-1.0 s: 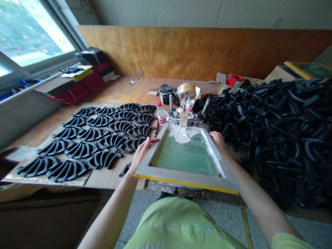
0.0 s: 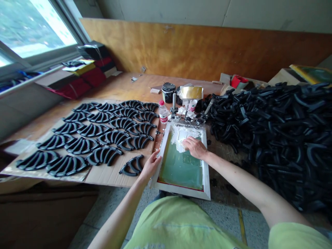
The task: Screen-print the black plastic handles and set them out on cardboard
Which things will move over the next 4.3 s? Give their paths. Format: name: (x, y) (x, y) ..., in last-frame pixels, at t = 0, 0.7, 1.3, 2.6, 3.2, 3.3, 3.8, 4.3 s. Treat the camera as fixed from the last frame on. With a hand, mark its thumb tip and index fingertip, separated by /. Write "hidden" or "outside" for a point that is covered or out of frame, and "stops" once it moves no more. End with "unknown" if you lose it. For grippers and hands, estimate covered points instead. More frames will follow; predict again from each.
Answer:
yellow-edged screen printing frame: (183, 160) (196, 129) (179, 129) (190, 147) (184, 161) (183, 161) (183, 162) (205, 125)
small ink squeegee: (185, 144) (188, 116) (188, 116) (188, 116) (183, 143) (185, 147) (183, 132) (186, 113)
black plastic handle: hidden (187, 146) (148, 167) hidden (140, 160) (140, 160) (140, 160) hidden
left hand: (162, 156)/(160, 151) (154, 121)/(160, 118) (145, 166)/(152, 168) (150, 129)/(160, 132) (160, 157)/(160, 154) (160, 157)/(160, 154) (159, 157)/(159, 153) (151, 118)/(161, 119)
right hand: (188, 146)/(184, 146) (205, 136)/(205, 133) (201, 160)/(196, 159) (215, 133)/(210, 129) (189, 144)/(187, 145) (189, 148)/(187, 150) (185, 138)/(182, 133) (203, 138)/(203, 137)

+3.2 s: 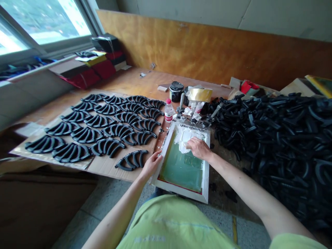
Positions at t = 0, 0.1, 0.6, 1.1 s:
yellow-edged screen printing frame: (184, 161) (184, 161) (184, 162) (210, 129)
small ink squeegee: (187, 145) (189, 149) (189, 134) (194, 115)
left hand: (162, 156)/(162, 152) (162, 156)/(162, 152) (161, 155)/(161, 152) (159, 117)/(168, 117)
right hand: (192, 145)/(189, 146) (192, 150)/(190, 151) (188, 139)/(186, 134) (207, 141)/(206, 140)

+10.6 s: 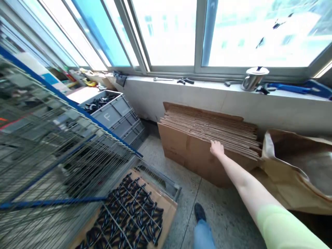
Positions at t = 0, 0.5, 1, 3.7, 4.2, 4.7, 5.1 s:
taped flat cardboard sheet: (200, 158) (200, 155) (184, 196) hidden hidden hidden hidden
right hand: (212, 148)/(211, 142) (211, 160)/(209, 159) (293, 208)/(297, 196) unknown

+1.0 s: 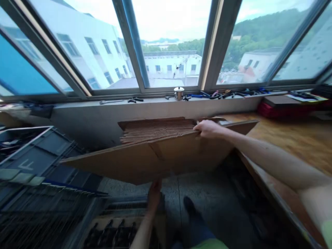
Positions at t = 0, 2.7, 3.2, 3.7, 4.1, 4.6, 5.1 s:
taped flat cardboard sheet: (158, 156) outside outside hidden hidden hidden hidden
left hand: (161, 181)/(161, 180) (259, 169)/(255, 168) unknown
right hand: (197, 139)/(197, 135) (296, 234)/(291, 222) outside unknown

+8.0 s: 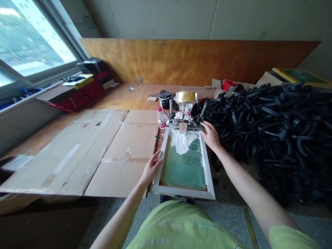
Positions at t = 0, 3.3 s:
left hand: (162, 160)/(160, 153) (158, 151)/(161, 149)
right hand: (202, 132)/(201, 125) (202, 136)/(204, 132)

